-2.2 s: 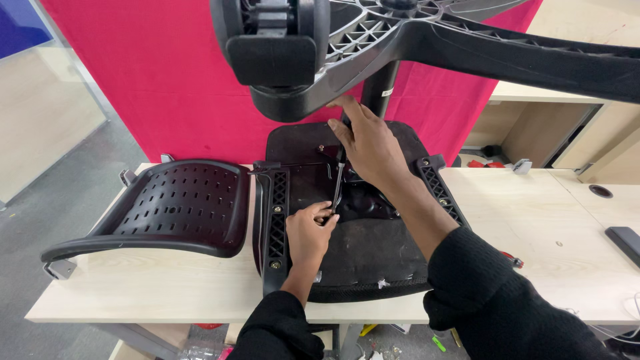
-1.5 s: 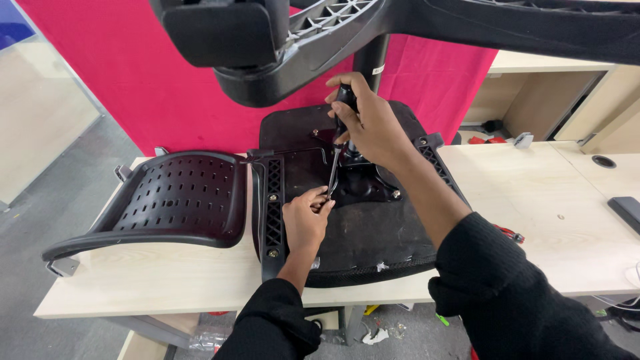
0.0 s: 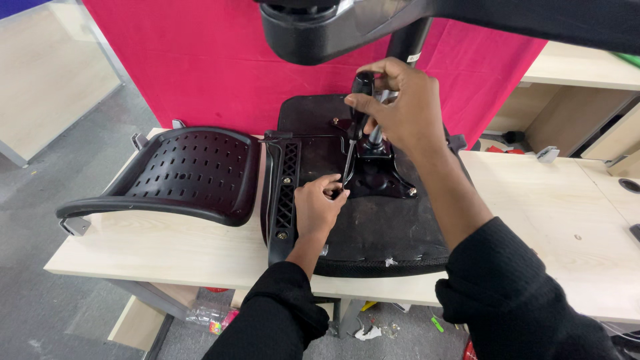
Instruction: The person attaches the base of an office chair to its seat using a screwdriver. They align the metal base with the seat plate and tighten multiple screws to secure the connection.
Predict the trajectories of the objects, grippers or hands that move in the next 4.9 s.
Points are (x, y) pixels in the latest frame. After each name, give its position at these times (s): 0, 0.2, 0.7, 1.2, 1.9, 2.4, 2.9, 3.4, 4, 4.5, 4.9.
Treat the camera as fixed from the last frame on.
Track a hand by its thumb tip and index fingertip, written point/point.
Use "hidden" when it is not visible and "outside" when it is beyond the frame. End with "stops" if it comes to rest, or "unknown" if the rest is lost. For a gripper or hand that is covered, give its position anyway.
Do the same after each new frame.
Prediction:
left hand: (347, 191)/(338, 174) (347, 188)/(336, 174) (347, 190)/(337, 173) (345, 188)/(335, 172) (345, 190)/(332, 171) (349, 182)/(342, 166) (344, 174)/(347, 166) (351, 167)/(355, 162) (352, 165)/(355, 160) (356, 155)/(355, 152) (354, 158)/(353, 156)
right hand: (350, 101)/(363, 80) (333, 85)/(374, 67) (357, 97)/(366, 67) (351, 93)/(348, 75) (354, 89)/(360, 61) (356, 90)/(377, 100) (350, 94)/(350, 68) (348, 92)/(363, 45) (346, 95)/(360, 71) (340, 102)/(371, 98) (347, 99)/(365, 74)

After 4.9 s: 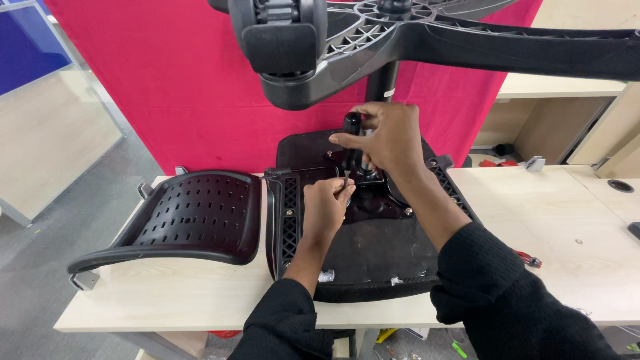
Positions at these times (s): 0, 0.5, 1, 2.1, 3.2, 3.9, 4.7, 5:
left hand: (350, 189)/(350, 188) (353, 182)/(354, 176) (350, 181)/(353, 179) (350, 179)/(355, 175) (352, 183)/(351, 183) (350, 183)/(349, 180) (352, 185)/(352, 184) (351, 185)/(355, 185)
right hand: (338, 138)/(353, 115) (338, 143)/(353, 125) (339, 142)/(339, 123) (340, 140)/(333, 125) (339, 143)/(336, 118) (341, 137)/(334, 108) (344, 141)/(353, 120) (335, 137)/(347, 122)

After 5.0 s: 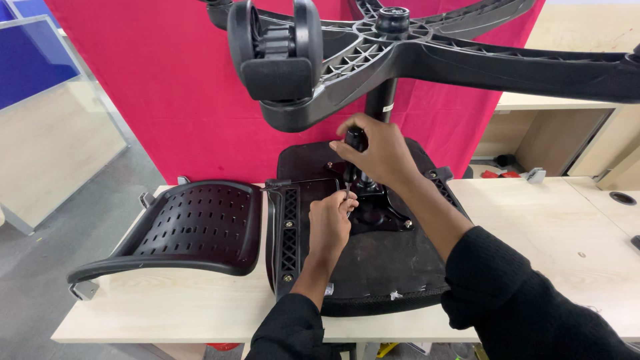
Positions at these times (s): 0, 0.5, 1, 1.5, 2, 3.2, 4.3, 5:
right hand: (334, 148)/(346, 134) (338, 156)/(354, 137) (344, 151)/(361, 138) (343, 160)/(358, 128) (336, 157)/(341, 134) (345, 155)/(342, 133) (332, 155)/(352, 137) (342, 169)/(339, 157)

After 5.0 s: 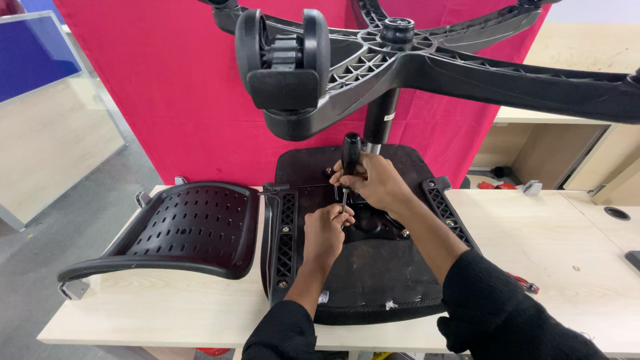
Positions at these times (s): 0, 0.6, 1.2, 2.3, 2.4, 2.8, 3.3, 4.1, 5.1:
left hand: (346, 211)/(353, 214) (342, 213)/(351, 216) (350, 212)/(353, 211) (346, 205)/(347, 207) (347, 203)/(352, 205) (348, 206)/(347, 203) (349, 199)/(353, 197) (344, 204)/(351, 206) (350, 204)/(352, 209)
right hand: (342, 176)/(339, 163) (337, 173)/(330, 167) (333, 175)/(338, 152) (334, 178)/(352, 163) (333, 175)/(346, 158) (334, 170)/(348, 143) (336, 173)/(327, 140) (325, 169)/(325, 153) (334, 158)/(352, 139)

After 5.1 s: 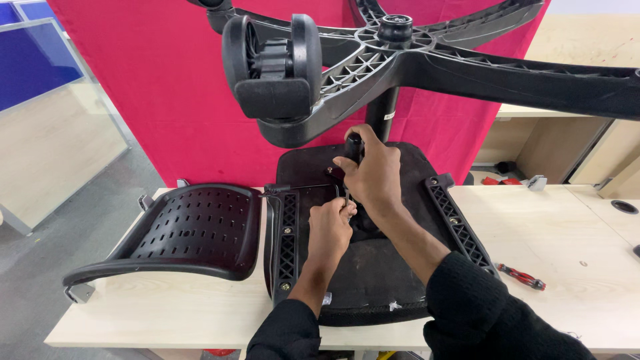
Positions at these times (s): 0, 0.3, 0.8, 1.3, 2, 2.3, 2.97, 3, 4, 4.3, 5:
right hand: (333, 159)/(351, 139) (333, 161)/(345, 136) (343, 166)/(349, 137) (338, 164)/(338, 117) (336, 164)/(337, 153) (336, 166)/(332, 143) (334, 172)/(331, 153) (334, 172)/(330, 153) (334, 162)/(351, 144) (336, 167)/(338, 139) (329, 165)/(337, 130)

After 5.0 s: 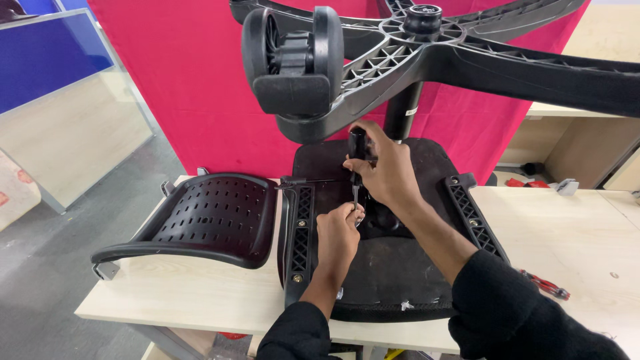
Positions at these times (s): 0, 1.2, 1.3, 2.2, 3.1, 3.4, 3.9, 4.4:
black-handled screwdriver: (356, 176) (357, 177) (357, 178) (407, 179) (451, 178) (454, 176) (449, 172) (447, 169)
left hand: (357, 209)/(361, 209) (357, 210)/(360, 210) (358, 209)/(361, 207) (397, 214)/(396, 210) (431, 221)/(431, 217) (443, 212)/(439, 200) (438, 206)/(440, 207) (441, 200)/(445, 194)
right hand: (345, 161)/(354, 125) (352, 161)/(349, 131) (356, 160)/(352, 131) (407, 166)/(410, 134) (459, 165)/(470, 127) (445, 160)/(469, 125) (451, 152)/(454, 131) (454, 148)/(453, 124)

